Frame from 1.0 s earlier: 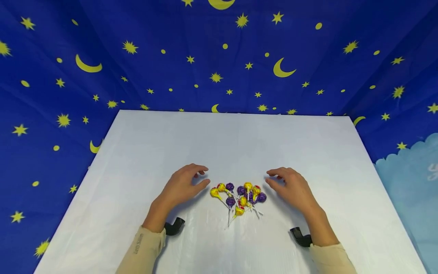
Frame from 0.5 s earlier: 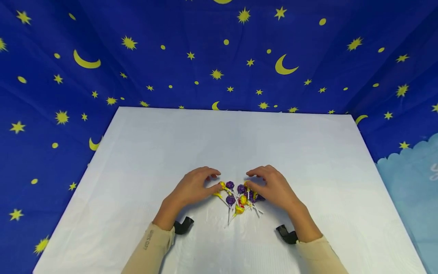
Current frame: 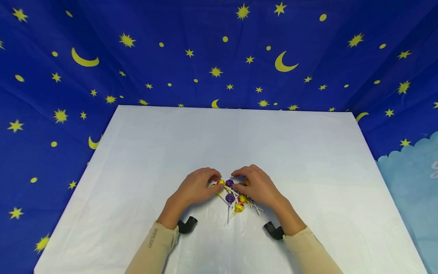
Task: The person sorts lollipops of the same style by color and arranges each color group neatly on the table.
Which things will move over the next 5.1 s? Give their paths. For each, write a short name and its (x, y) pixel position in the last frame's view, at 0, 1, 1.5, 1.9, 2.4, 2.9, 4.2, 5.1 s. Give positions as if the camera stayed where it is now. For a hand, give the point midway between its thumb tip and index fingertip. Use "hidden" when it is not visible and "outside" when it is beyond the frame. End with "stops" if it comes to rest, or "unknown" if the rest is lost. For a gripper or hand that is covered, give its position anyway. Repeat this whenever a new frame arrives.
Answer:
purple lollipop: (229, 183) (232, 180) (235, 173) (237, 166) (239, 158) (238, 153) (238, 140) (238, 132)
right hand: (231, 181) (229, 180) (232, 173) (235, 167) (237, 158) (237, 153) (236, 139) (237, 131)

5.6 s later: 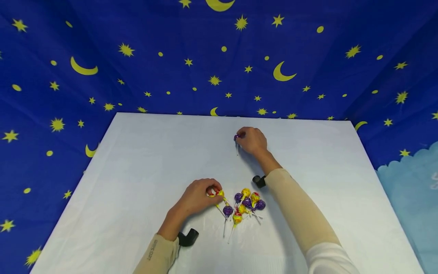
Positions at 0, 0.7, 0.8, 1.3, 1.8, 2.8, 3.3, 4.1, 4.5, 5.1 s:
right hand: (236, 137) (236, 136) (236, 135) (237, 133) (239, 137) (242, 149) (242, 158) (243, 178) (243, 187) (241, 193)

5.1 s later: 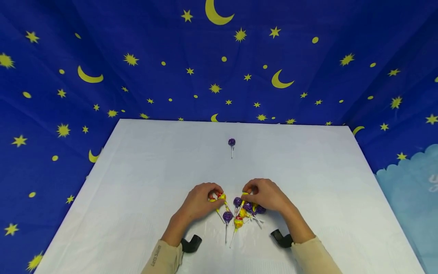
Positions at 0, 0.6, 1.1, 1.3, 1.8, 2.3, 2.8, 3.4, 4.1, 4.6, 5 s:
yellow lollipop: (222, 197) (222, 197) (222, 195) (222, 194) (224, 181) (230, 170) (230, 165) (230, 162) stops
left hand: (222, 198) (222, 198) (222, 196) (223, 195) (224, 182) (230, 170) (230, 163) (230, 161) (231, 160) (231, 157) (227, 156)

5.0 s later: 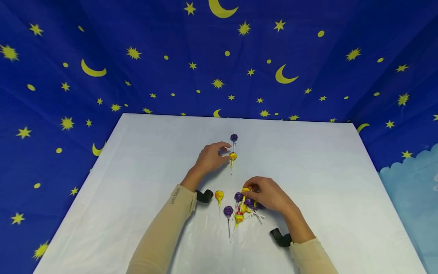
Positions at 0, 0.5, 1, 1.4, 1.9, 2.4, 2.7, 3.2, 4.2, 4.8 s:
yellow lollipop: (246, 190) (245, 190) (246, 191) (246, 190) (246, 190) (246, 189) (246, 190) (246, 184) (243, 165) (242, 157)
left hand: (229, 152) (226, 161) (221, 173) (220, 185) (221, 195) stops
right hand: (241, 192) (242, 192) (242, 192) (242, 192) (242, 191) (242, 191) (242, 191) (242, 185) (240, 166) (239, 157)

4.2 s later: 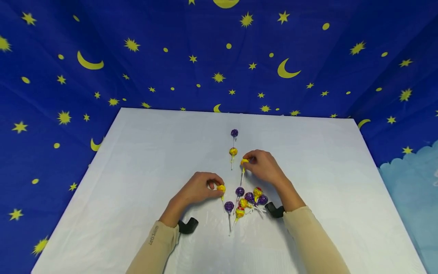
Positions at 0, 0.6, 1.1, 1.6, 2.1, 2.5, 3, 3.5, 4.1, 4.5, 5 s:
yellow lollipop: (244, 161) (244, 153) stops
right hand: (241, 162) (240, 153) (239, 149) (238, 151) (243, 152) (244, 155) (247, 163) (248, 172) (248, 185) (247, 194) (247, 197)

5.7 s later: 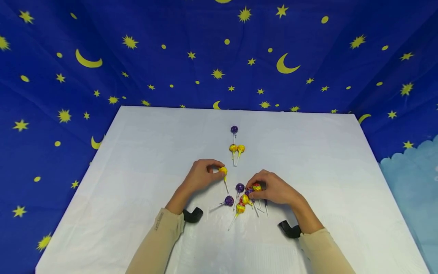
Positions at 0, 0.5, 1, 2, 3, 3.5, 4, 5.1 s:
yellow lollipop: (223, 170) (223, 158) (224, 152) stops
left hand: (223, 171) (223, 158) (224, 151) (224, 144) (226, 185) (228, 194) (228, 202) (229, 202)

